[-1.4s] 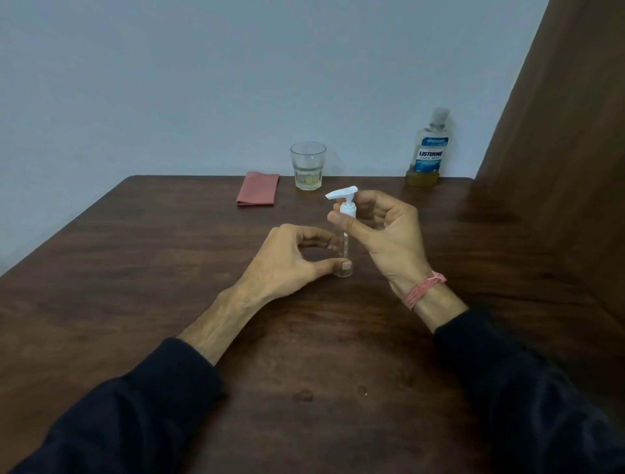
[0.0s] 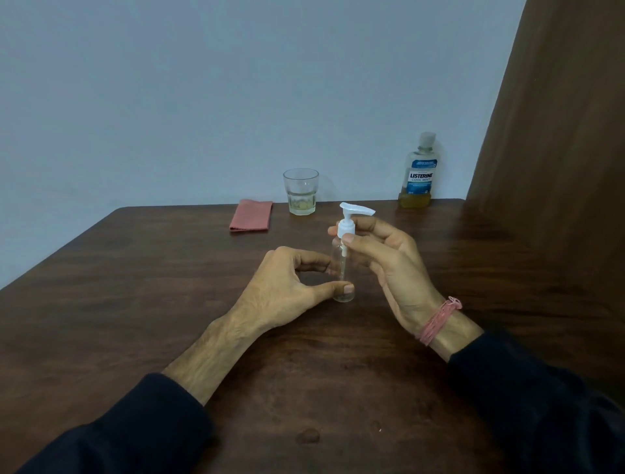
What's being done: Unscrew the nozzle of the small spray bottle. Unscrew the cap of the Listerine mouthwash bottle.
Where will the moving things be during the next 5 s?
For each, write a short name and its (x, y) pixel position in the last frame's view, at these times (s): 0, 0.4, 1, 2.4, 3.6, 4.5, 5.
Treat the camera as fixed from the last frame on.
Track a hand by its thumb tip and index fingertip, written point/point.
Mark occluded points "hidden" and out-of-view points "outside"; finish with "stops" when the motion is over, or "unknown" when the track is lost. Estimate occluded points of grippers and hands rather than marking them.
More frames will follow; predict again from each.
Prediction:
small clear plastic bottle: (342, 271) (343, 271) (343, 271) (335, 261) stops
white pump nozzle with tube: (346, 228) (347, 227) (346, 228) (422, 185) (376, 268) (348, 266) (348, 266)
left hand: (349, 287)/(337, 271) (350, 287)/(337, 274) (351, 286)/(339, 272) (343, 283)/(330, 271) (340, 288)/(329, 270) (312, 258)/(303, 239) (431, 223)/(433, 202)
right hand: (344, 237)/(342, 224) (346, 235)/(343, 228) (345, 235)/(340, 224) (422, 195)/(407, 195) (367, 273)/(380, 274) (391, 244)/(403, 249) (456, 205)/(462, 193)

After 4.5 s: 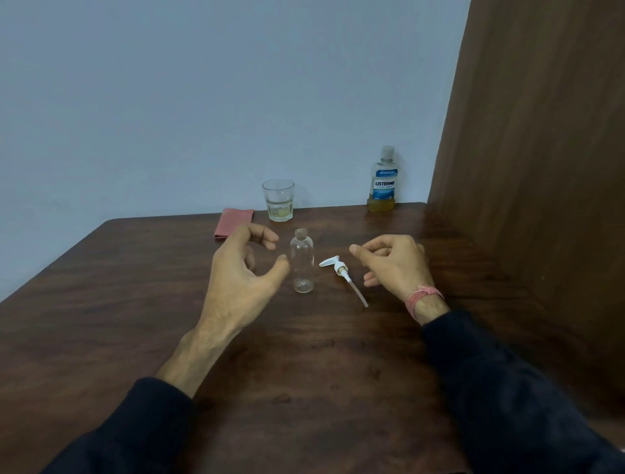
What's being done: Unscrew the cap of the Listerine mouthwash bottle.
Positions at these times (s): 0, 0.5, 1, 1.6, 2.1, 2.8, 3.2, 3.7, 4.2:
Listerine mouthwash bottle: (384, 185) (384, 185) (384, 185) (401, 212) (405, 247) stops
translucent mouthwash cap: (388, 152) (388, 152) (388, 152) (407, 173) (411, 200) (411, 200) (413, 199) (413, 198) (416, 190)
left hand: (283, 260)/(275, 245) (384, 227)/(385, 209) (375, 193)/(360, 180) (400, 212)/(388, 205) (398, 251)/(385, 231) stops
right hand: (351, 246)/(362, 250) (403, 212)/(409, 201) (400, 203)/(405, 181) (416, 243)/(407, 215) (420, 208)/(409, 187) (422, 198)/(408, 186) (409, 209)/(411, 191) (405, 207)/(408, 193) (412, 204)/(409, 185)

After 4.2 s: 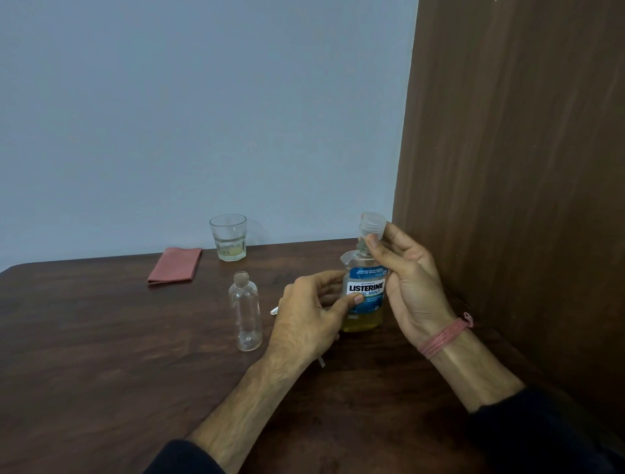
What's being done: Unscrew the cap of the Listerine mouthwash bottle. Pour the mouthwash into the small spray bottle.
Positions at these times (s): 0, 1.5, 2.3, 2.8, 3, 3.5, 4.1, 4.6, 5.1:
Listerine mouthwash bottle: (364, 288) (358, 285) (355, 286) (339, 284) (311, 266) (295, 271) (311, 273) (316, 266) (317, 265)
translucent mouthwash cap: (372, 224) (408, 300) (404, 304) stops
left hand: (358, 292)/(345, 264) (351, 291)/(336, 261) (338, 300)/(317, 273) (258, 300)/(231, 263) (258, 304)/(235, 271) (263, 305)/(239, 284) stops
right hand: (371, 240)/(366, 218) (397, 303)/(400, 297) (350, 258)/(364, 219) (329, 248)/(342, 225) (294, 242)/(303, 215) (279, 272)/(273, 235) (285, 279)/(270, 252) (288, 275)/(268, 250) (286, 274)/(269, 248)

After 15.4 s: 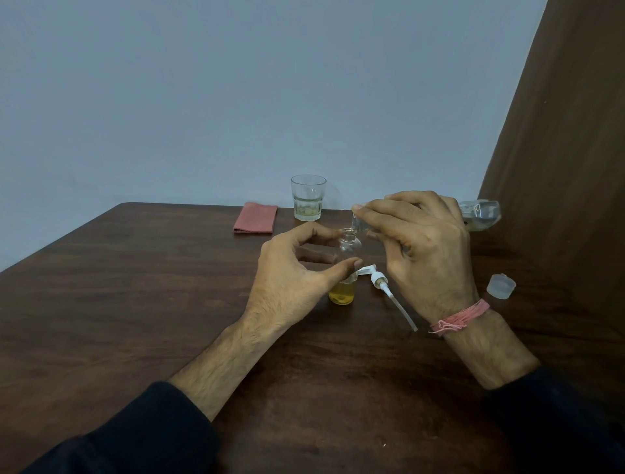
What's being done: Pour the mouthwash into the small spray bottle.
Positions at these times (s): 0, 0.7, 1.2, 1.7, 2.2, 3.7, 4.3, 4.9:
left hand: (362, 260)/(342, 234) (361, 261)/(342, 235) (362, 260)/(342, 235) (361, 262)/(341, 235) (361, 262)/(341, 236) (362, 262)/(342, 235) (363, 270)/(341, 235) (361, 287)/(341, 255)

